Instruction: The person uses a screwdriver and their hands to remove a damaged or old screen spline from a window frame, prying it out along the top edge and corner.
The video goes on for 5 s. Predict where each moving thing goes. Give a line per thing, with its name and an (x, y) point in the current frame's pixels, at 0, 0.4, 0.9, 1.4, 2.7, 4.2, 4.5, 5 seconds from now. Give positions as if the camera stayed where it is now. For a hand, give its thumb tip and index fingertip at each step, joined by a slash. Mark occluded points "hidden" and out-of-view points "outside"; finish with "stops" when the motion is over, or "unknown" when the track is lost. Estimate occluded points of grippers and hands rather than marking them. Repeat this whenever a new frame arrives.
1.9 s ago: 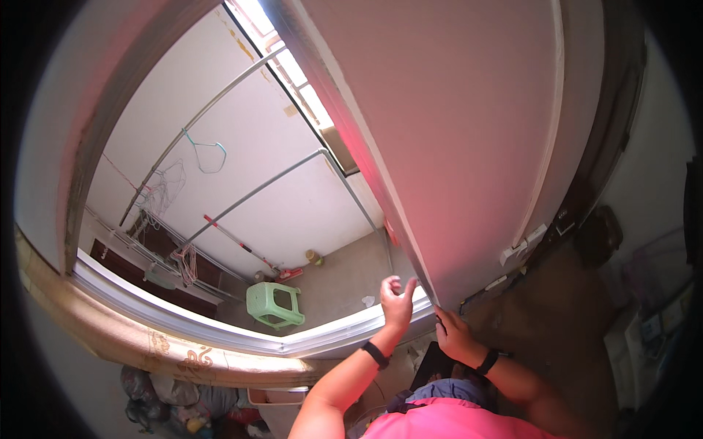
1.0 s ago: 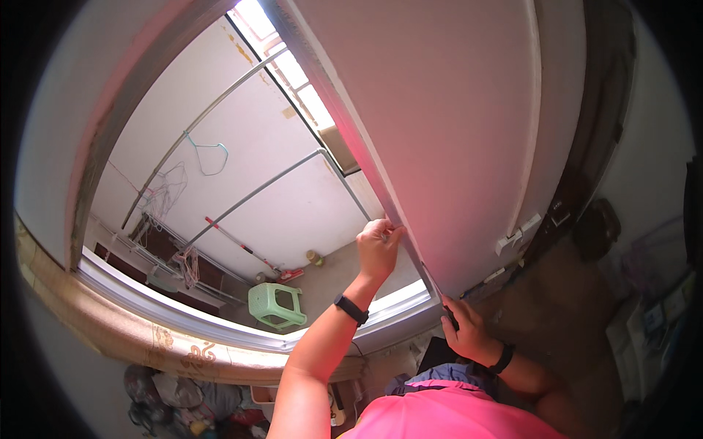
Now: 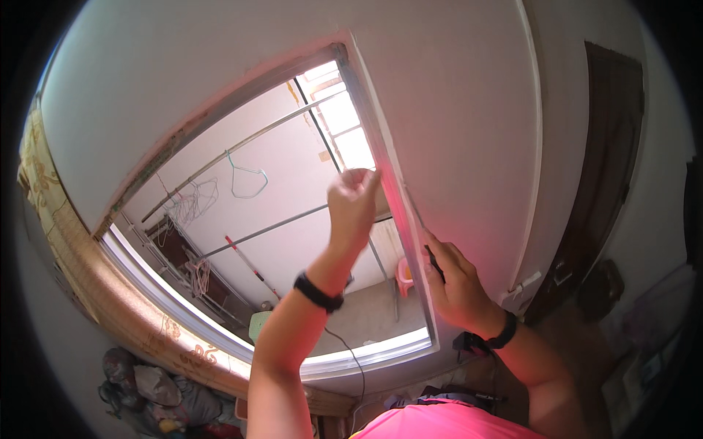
screwdriver with black and orange handle: (423, 230) (413, 214) (406, 197) (394, 153) (382, 100) (414, 208) (411, 206) (389, 136)
left hand: (381, 169)/(379, 177) (413, 229)/(424, 230) (406, 216)/(422, 215) (394, 170)/(412, 174) (381, 112)/(399, 131) (414, 224)/(429, 235) (410, 222)/(426, 231) (389, 152)/(409, 168)
right hand: (432, 268)/(429, 232) (417, 248)/(413, 215) (408, 233)/(408, 200) (397, 190)/(396, 155) (384, 136)/(383, 101) (414, 240)/(414, 211) (409, 239)/(413, 209) (392, 173)/(393, 136)

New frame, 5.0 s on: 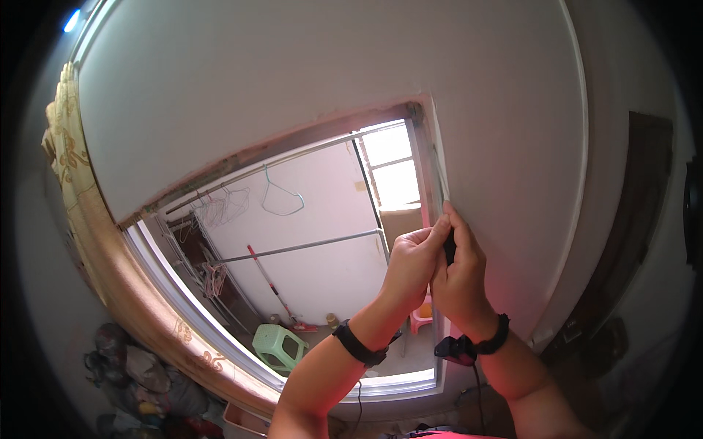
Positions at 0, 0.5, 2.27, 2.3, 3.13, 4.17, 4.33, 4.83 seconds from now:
screwdriver with black and orange handle: (445, 201) (446, 166) (460, 340) (460, 342) (462, 339) (448, 282) (448, 280) (445, 272)
left hand: (442, 216)/(457, 233) (446, 181)/(457, 202) (433, 234)/(438, 230) (433, 233)/(437, 230) (428, 232)/(434, 230) (404, 232)/(397, 222) (429, 250)/(412, 234) (439, 243)/(436, 241)
right hand: (442, 238)/(449, 204) (444, 206)/(447, 168) (453, 371)/(463, 343) (453, 373)/(462, 345) (453, 374)/(466, 342) (454, 323)/(454, 291) (452, 316)/(453, 285) (445, 308)/(446, 279)

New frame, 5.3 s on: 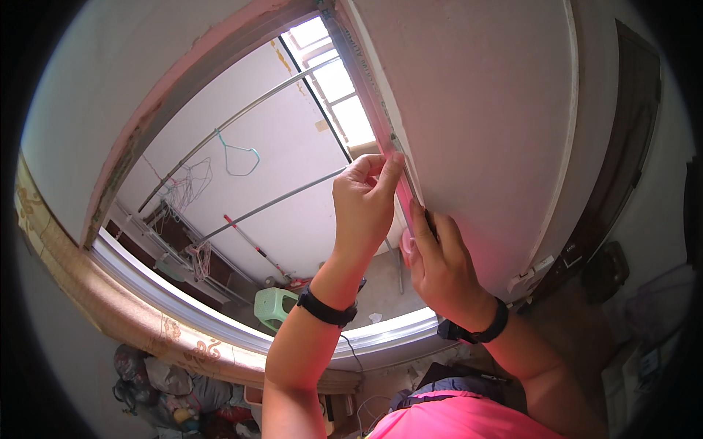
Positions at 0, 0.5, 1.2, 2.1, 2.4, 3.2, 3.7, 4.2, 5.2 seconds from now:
screwdriver with black and orange handle: (414, 195) (418, 209) (414, 207) (406, 187) (409, 212) (405, 172) (412, 218) (430, 260) (449, 280)
left hand: (398, 158)/(397, 165) (408, 169)/(394, 171) (400, 162)/(385, 163) (400, 182)/(397, 189) (408, 200)/(405, 200) (397, 166)/(396, 167) (390, 173)/(387, 160) (384, 132)/(388, 124) (369, 125)/(370, 122)
right hand: (420, 242)/(412, 204) (420, 259)/(415, 216) (417, 257)/(410, 218) (407, 243)/(405, 196) (409, 260)/(411, 213) (408, 231)/(404, 180) (413, 263)/(419, 220) (431, 300)/(432, 264) (447, 319)/(450, 285)

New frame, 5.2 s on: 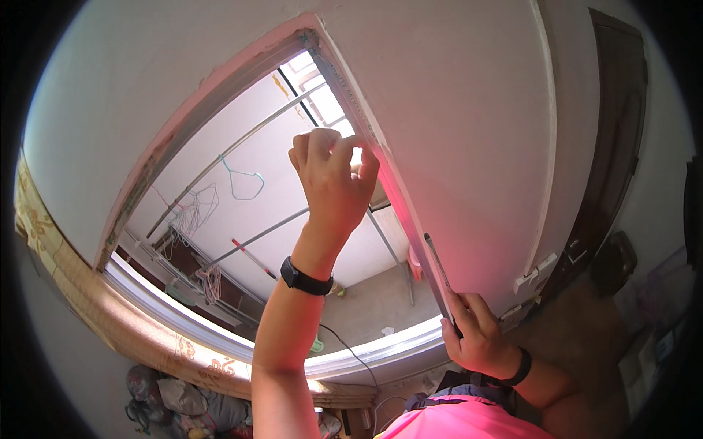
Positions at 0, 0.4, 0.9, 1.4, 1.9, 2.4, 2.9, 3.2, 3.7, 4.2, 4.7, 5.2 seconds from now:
screwdriver with black and orange handle: (447, 284) (445, 282) (405, 210) (407, 208) (405, 209) (405, 206) (419, 252) (432, 265) (437, 277) (448, 276) (455, 282) (455, 288)
left hand: (360, 147)/(360, 144) (361, 156)/(367, 145) (391, 190)/(369, 176) (401, 184)/(394, 181) (405, 186)/(393, 188) (399, 182)/(395, 185) (374, 166)/(366, 150) (376, 156)/(372, 144) (370, 146)/(371, 141) (355, 139)/(352, 124) (351, 120)/(356, 116) (358, 143)/(354, 126)
right hand: (448, 322)/(447, 289) (446, 321)/(446, 285) (411, 258)/(413, 211) (410, 254)/(414, 211) (409, 253)/(412, 211) (411, 251)/(410, 212) (429, 291)/(427, 255) (440, 302)/(440, 268) (446, 310)/(445, 278) (453, 312)/(455, 280) (459, 316)/(462, 284) (460, 323)/(462, 292)

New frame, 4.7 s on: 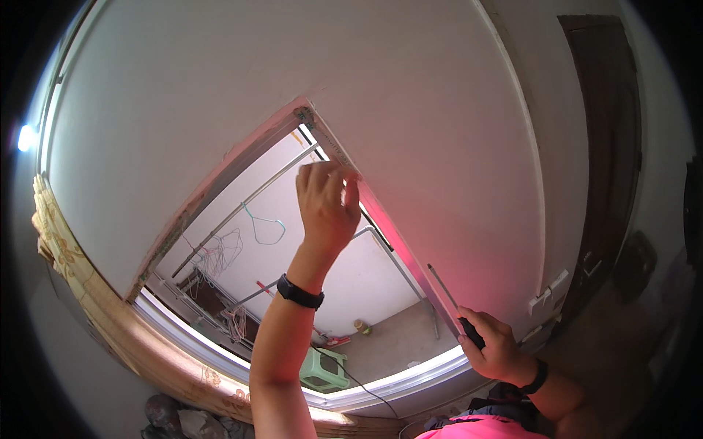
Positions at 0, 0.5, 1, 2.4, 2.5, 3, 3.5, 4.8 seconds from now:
screwdriver with black and orange handle: (456, 308) (456, 314) (469, 313) (472, 321) (470, 322) (464, 321) (453, 304) (368, 184)
left hand: (352, 176)/(355, 172) (361, 194)/(355, 181) (345, 173)/(346, 173) (320, 156)/(327, 145) (313, 151)/(321, 136) (292, 128)/(303, 124) (328, 195)/(336, 179) (368, 190)/(376, 193)
right hand: (463, 339)/(462, 309) (464, 345)/(463, 316) (474, 346)/(476, 317) (477, 351)/(478, 323) (477, 352)/(477, 325) (471, 352)/(470, 324) (462, 339)/(457, 305) (382, 225)/(372, 183)

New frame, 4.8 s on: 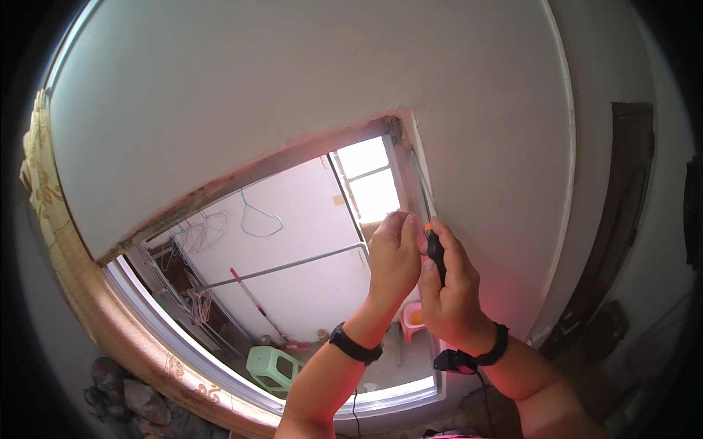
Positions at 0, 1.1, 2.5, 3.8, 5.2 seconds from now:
screwdriver with black and orange handle: (428, 217) (430, 209) (432, 190) (491, 323) (492, 349)
left hand: (411, 219)/(414, 223) (413, 218)/(412, 228) (411, 218)/(411, 224) (394, 158)/(397, 150) (366, 118)/(373, 113)
right hand: (430, 261)/(435, 219) (438, 258)/(441, 213) (442, 237)/(440, 196) (488, 356)/(494, 329) (490, 378)/(498, 353)

